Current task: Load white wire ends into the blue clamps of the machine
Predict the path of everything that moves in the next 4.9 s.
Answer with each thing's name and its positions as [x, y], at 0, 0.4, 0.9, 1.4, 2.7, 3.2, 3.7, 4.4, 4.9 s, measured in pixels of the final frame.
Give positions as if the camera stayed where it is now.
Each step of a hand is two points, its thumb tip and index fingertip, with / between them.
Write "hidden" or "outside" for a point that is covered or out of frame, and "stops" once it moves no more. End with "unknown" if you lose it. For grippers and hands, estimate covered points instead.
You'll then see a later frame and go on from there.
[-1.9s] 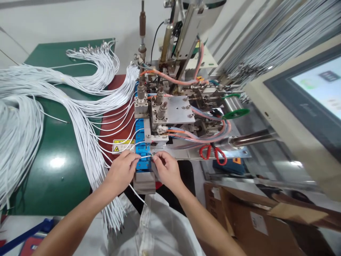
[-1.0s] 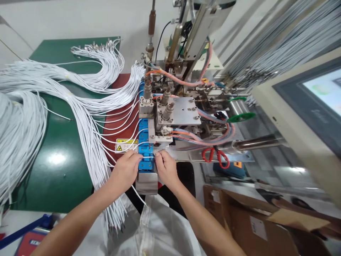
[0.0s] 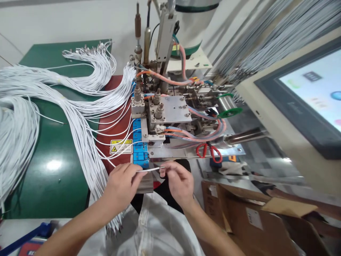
white wire: [144, 171] [145, 171] [144, 165] [141, 166] [141, 165] [143, 162] [140, 157] [139, 157] [133, 146]
left hand: [143, 173]/[143, 172] [153, 171]/[154, 174] [146, 167]/[147, 165] [145, 168]/[149, 168] [143, 167]/[146, 165] [141, 166]/[143, 159] [135, 158]/[138, 159] [133, 162]/[139, 158] [117, 194]/[114, 197]
right hand: [169, 167]/[160, 168] [158, 169]/[153, 172] [158, 163]/[154, 165] [152, 164]/[150, 168] [152, 162]/[151, 164] [154, 158]/[153, 162] [153, 156]/[151, 159] [153, 150]/[154, 160] [169, 149]/[165, 158]

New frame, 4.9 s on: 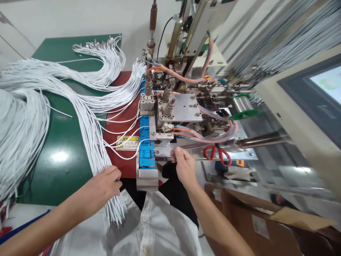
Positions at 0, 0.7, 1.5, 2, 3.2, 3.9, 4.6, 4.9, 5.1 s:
white wire: [119, 189] [155, 169] [150, 164] [150, 162] [149, 163] [147, 154] [146, 153] [146, 153] [140, 142]
left hand: [122, 189]/[119, 191] [155, 173]/[157, 168] [152, 164]/[155, 166] [150, 164]/[152, 164] [150, 165]/[152, 157] [141, 155]/[146, 155] [140, 155]/[146, 157] [140, 158]/[145, 155] [134, 172]/[140, 167]
right hand: [177, 148]/[172, 157] [167, 167]/[163, 171] [159, 161]/[158, 165] [158, 160]/[157, 163] [158, 160]/[156, 162] [158, 154]/[157, 158] [157, 149]/[158, 158] [161, 148]/[161, 157] [174, 147]/[169, 156]

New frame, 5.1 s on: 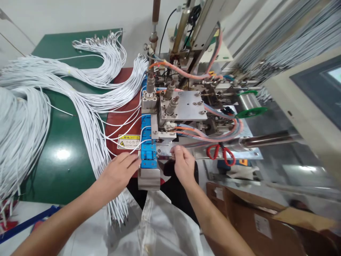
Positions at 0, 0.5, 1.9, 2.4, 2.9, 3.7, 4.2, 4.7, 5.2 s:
white wire: hidden [147, 180] [150, 165] [149, 166] [148, 164] [150, 163] [150, 164] [150, 154] [148, 154]
left hand: [135, 171]/[141, 166] [136, 176]/[136, 181] [154, 165]/[156, 168] [152, 167]/[155, 167] [152, 165]/[152, 167] [152, 165]/[150, 164] [152, 165]/[152, 155] [143, 154]/[151, 153] [142, 154]/[146, 156]
right hand: [177, 147]/[171, 155] [179, 158]/[169, 166] [161, 163]/[159, 167] [161, 164]/[159, 167] [158, 164]/[158, 171] [160, 160]/[160, 163] [160, 162]/[158, 166] [161, 155]/[159, 158] [161, 153]/[159, 156]

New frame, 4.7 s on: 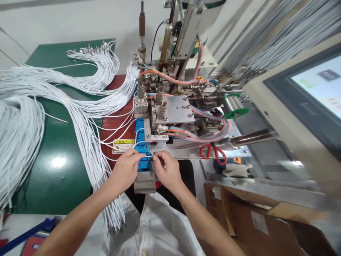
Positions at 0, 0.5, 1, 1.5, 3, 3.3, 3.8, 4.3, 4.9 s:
white wire: [144, 157] [142, 157] [144, 159] [144, 161] [142, 157] [142, 157] [143, 156] [135, 144] [135, 144]
left hand: [138, 158]/[145, 156] [137, 158]/[141, 159] [148, 158]/[151, 160] [145, 162]/[146, 158] [135, 160]/[141, 157] [134, 161]/[149, 156] [136, 161]/[147, 153] [121, 193]/[119, 199] [120, 195]/[118, 198]
right hand: [156, 158]/[153, 160] [155, 156]/[154, 159] [154, 159]/[153, 165] [156, 156]/[155, 161] [155, 151]/[157, 161] [154, 152]/[154, 160] [156, 150]/[155, 158] [174, 152]/[170, 162] [174, 160]/[171, 171]

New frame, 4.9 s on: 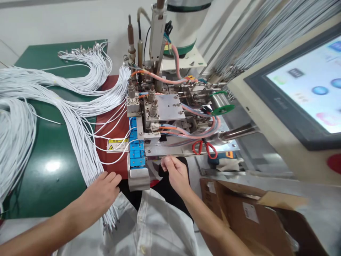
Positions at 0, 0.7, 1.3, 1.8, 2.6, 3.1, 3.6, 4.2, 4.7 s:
white wire: [116, 188] [143, 167] [139, 167] [138, 165] [138, 163] [137, 157] [136, 155] [136, 155] [129, 143]
left hand: [116, 193]/[114, 196] [148, 169]/[150, 166] [142, 166]/[146, 168] [141, 166]/[145, 165] [141, 165]/[142, 159] [133, 160]/[138, 158] [130, 157]/[135, 156] [130, 161]/[135, 158] [116, 193]/[108, 200]
right hand: [166, 156]/[164, 167] [154, 164]/[151, 166] [150, 164]/[148, 167] [148, 163]/[145, 166] [148, 160]/[146, 163] [150, 154]/[148, 158] [149, 153]/[148, 157] [152, 148]/[152, 157] [165, 150]/[163, 161]

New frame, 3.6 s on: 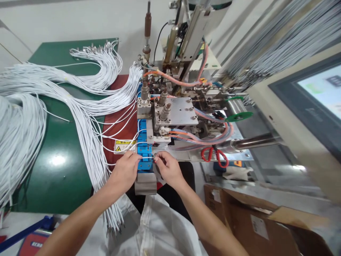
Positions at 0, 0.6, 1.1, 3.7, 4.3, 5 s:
white wire: [143, 158] [144, 158] [137, 146] hidden hidden hidden
white wire: hidden hidden [115, 190] [152, 163] [145, 166] [145, 166]
left hand: [137, 160]/[143, 159] [137, 164]/[142, 161] [121, 196]/[113, 203] [150, 167]/[148, 165] [149, 166]/[152, 167] [148, 166]/[151, 164]
right hand: [157, 157]/[155, 161] [160, 152]/[160, 161] [176, 155]/[171, 167] [162, 159]/[157, 158] [155, 164]/[153, 167] [154, 162]/[153, 166]

